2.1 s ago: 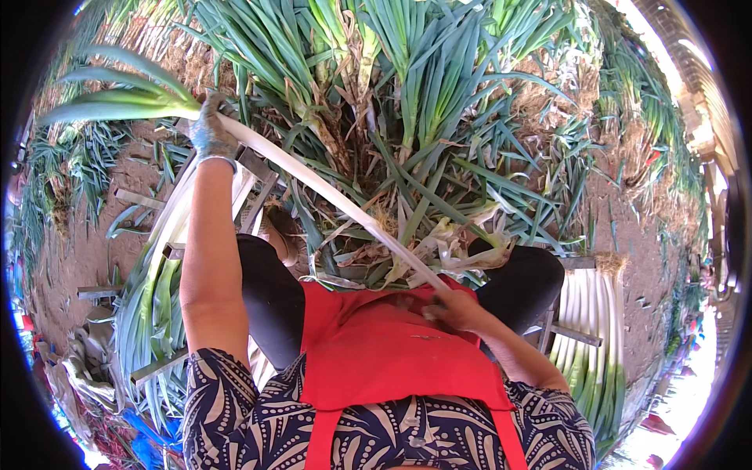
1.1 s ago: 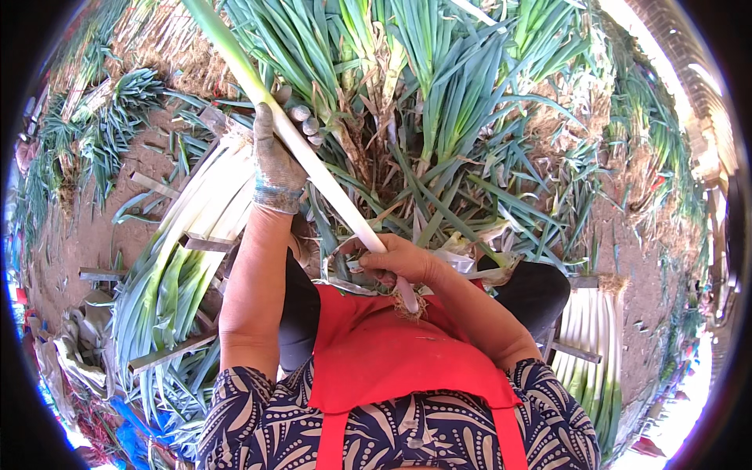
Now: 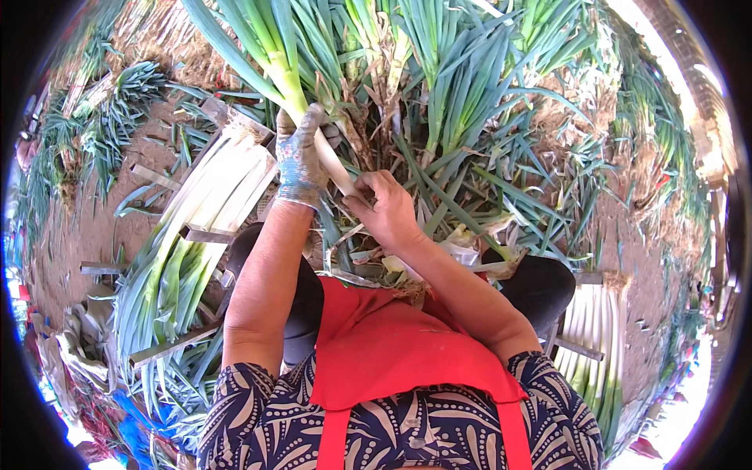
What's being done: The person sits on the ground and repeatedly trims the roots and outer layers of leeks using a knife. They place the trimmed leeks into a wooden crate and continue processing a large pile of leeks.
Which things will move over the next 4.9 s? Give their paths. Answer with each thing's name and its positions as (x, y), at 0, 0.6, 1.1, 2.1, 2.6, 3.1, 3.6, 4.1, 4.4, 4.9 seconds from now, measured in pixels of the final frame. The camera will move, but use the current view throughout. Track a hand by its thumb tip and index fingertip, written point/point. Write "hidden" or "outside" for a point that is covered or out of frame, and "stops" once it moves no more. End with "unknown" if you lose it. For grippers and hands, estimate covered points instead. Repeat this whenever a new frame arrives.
leek with long white stalk: (313, 132) (309, 143) (311, 141) (317, 141) (284, 136) (267, 141) (232, 157) (147, 207) (119, 209) (160, 216)
left hand: (318, 109)/(308, 102) (300, 101)/(287, 97) (300, 102)/(291, 100) (309, 104)/(299, 99) (260, 92)/(253, 95) (230, 98)/(226, 103) (193, 118)/(203, 119) (129, 196)/(135, 183) (99, 236)/(102, 224) (182, 222)/(176, 221)
right hand: (351, 200)/(363, 187) (378, 189)/(384, 190) (358, 204)/(368, 189) (353, 194)/(363, 182) (423, 238)/(427, 227) (470, 288)/(477, 276) (391, 224)/(401, 175) (296, 199)/(288, 175) (197, 157)/(185, 150) (205, 163)/(199, 166)

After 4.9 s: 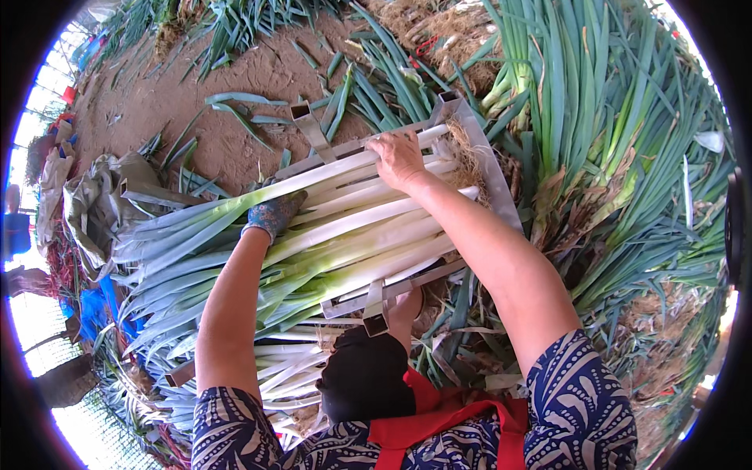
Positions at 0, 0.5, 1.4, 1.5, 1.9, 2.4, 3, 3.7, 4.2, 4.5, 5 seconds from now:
leek with long white stalk: (288, 186) (301, 175) (293, 182) (295, 184) (310, 180) (310, 180) hidden hidden hidden hidden hidden
leek with broad green leaves: hidden hidden hidden hidden hidden hidden (623, 340) (619, 294) (678, 416) (660, 445) (688, 369)
left hand: (304, 197)/(293, 184) (302, 206)/(296, 186) (285, 187)/(279, 177) (285, 192)/(281, 185) (285, 185)/(276, 163) (348, 238)/(340, 205) (570, 262)/(579, 224) (609, 327)/(608, 308) (648, 329)/(643, 297) (627, 350)/(631, 330) (588, 348)/(585, 346)
right hand: (383, 153)/(370, 149) (379, 158)/(371, 155) (360, 170)/(377, 161) (359, 170)/(375, 165) (365, 152)/(371, 140) (515, 354)/(515, 342) (486, 371)/(492, 361) (553, 287)/(559, 292) (581, 351)/(581, 338) (563, 353)/(569, 329) (689, 342)/(690, 327)

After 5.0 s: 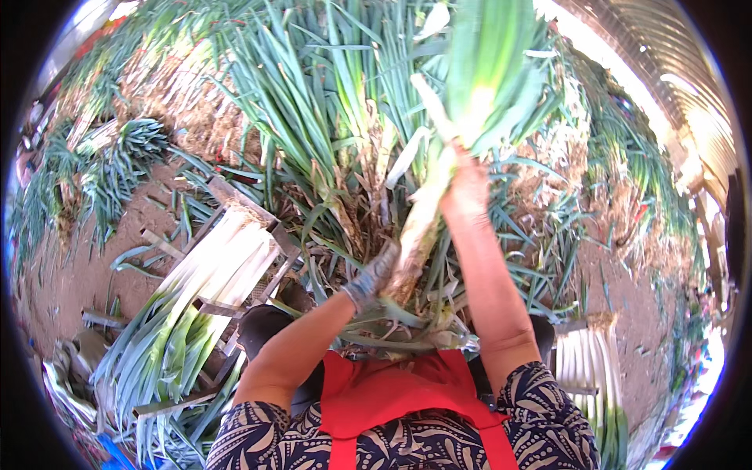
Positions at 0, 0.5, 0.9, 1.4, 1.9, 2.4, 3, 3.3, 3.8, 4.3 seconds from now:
leek with broad green leaves: (452, 153) (553, 136) (365, 220) (374, 237) (411, 230) (428, 219) (412, 227) (417, 234) (406, 241) (304, 219)
left hand: (386, 244)/(413, 248) (409, 297)/(416, 280) (389, 214)/(393, 208) (378, 223)/(380, 218) (379, 226)/(379, 222) (364, 195)/(390, 190) (383, 210)/(377, 201) (382, 218)/(388, 213) (371, 204)/(366, 203) (275, 177)/(274, 181)
right hand: (456, 144)/(455, 138) (599, 85)/(585, 78) (388, 234)/(386, 224) (381, 253)/(385, 248) (460, 254)/(486, 245) (392, 244)/(380, 233) (394, 254)/(398, 245) (409, 261)/(407, 255) (411, 305)/(409, 299) (488, 401)/(491, 401)

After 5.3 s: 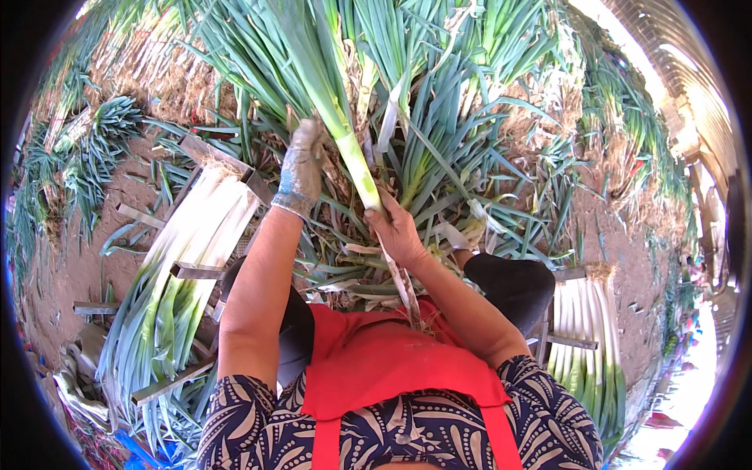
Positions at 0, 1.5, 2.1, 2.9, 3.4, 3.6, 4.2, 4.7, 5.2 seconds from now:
leek with broad green leaves: (353, 159) (276, 154) (249, 158) (295, 106) (287, 161) (262, 167) (233, 176) (110, 263) (153, 282)
left hand: (310, 121)/(328, 116) (234, 110)/(229, 113) (213, 122)/(206, 127) (330, 158)/(340, 139) (279, 121)/(285, 108) (251, 120)/(252, 118) (226, 128)/(225, 134) (88, 232)/(94, 230) (169, 277)/(176, 277)
right hand: (366, 214)/(372, 190) (461, 289)/(467, 287) (470, 234)/(479, 198) (364, 238)/(361, 229) (371, 225)/(344, 253) (405, 230)/(370, 266) (439, 229)/(447, 192) (409, 201)/(411, 203) (427, 230)/(430, 233)

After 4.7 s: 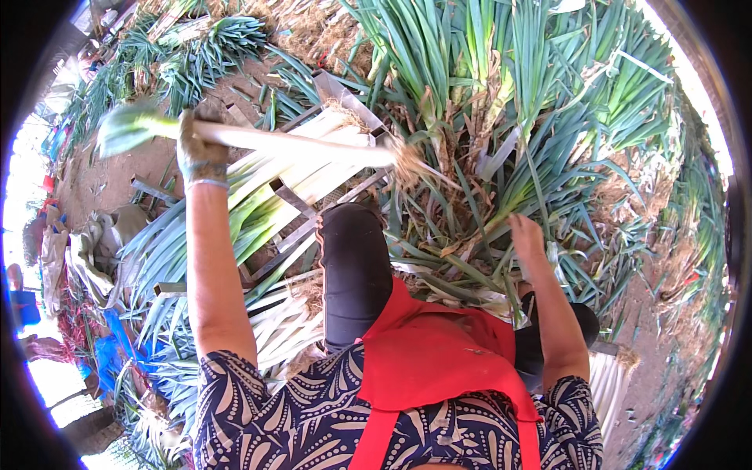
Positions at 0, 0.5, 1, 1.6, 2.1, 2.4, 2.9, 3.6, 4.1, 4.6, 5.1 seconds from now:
leek with broad green leaves: (241, 137) (254, 184) (241, 204) (241, 204) (241, 204) (241, 204) (254, 205) (236, 98) (559, 114) (572, 185) (594, 205)
left hand: (193, 112)/(200, 114) (249, 192)/(255, 196) (253, 215)/(236, 184) (236, 225)/(228, 208) (209, 209)/(207, 201) (244, 229)/(254, 231) (230, 204)/(243, 202) (266, 109)/(253, 102) (506, 41)/(505, 17) (526, 142)/(525, 133) (536, 154)/(538, 150)
right hand: (510, 218)/(509, 221) (510, 252)/(510, 256) (496, 265)/(495, 265) (488, 267)/(488, 265) (485, 268)/(484, 266) (481, 270)/(481, 267) (477, 268)/(477, 262) (391, 180)/(398, 110) (454, 195)/(455, 157) (507, 189)/(511, 169) (517, 202)/(526, 196)

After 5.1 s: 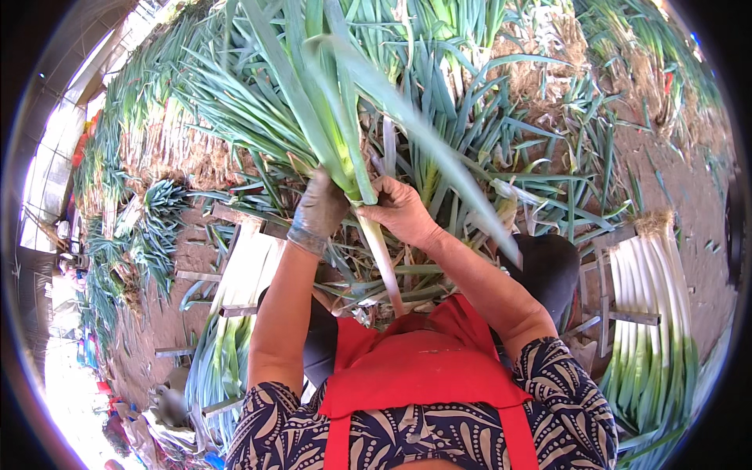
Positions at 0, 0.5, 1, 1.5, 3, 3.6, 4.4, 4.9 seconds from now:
leek with broad green leaves: (353, 188) (356, 175) (324, 203) (315, 206) (201, 256) (164, 278) (177, 268) (183, 278)
left hand: (326, 169)/(347, 151) (350, 153)/(353, 150) (316, 177)/(327, 173) (284, 187)/(316, 169) (168, 229)/(177, 238) (158, 232)/(148, 237) (159, 231)/(142, 235) (154, 246)/(146, 253)
right hand: (361, 211)/(363, 200) (367, 245)/(362, 228) (421, 196)/(424, 181) (345, 245)/(347, 230) (423, 276)/(419, 253) (281, 290)/(283, 281) (276, 318)/(276, 310) (431, 324)/(438, 310)

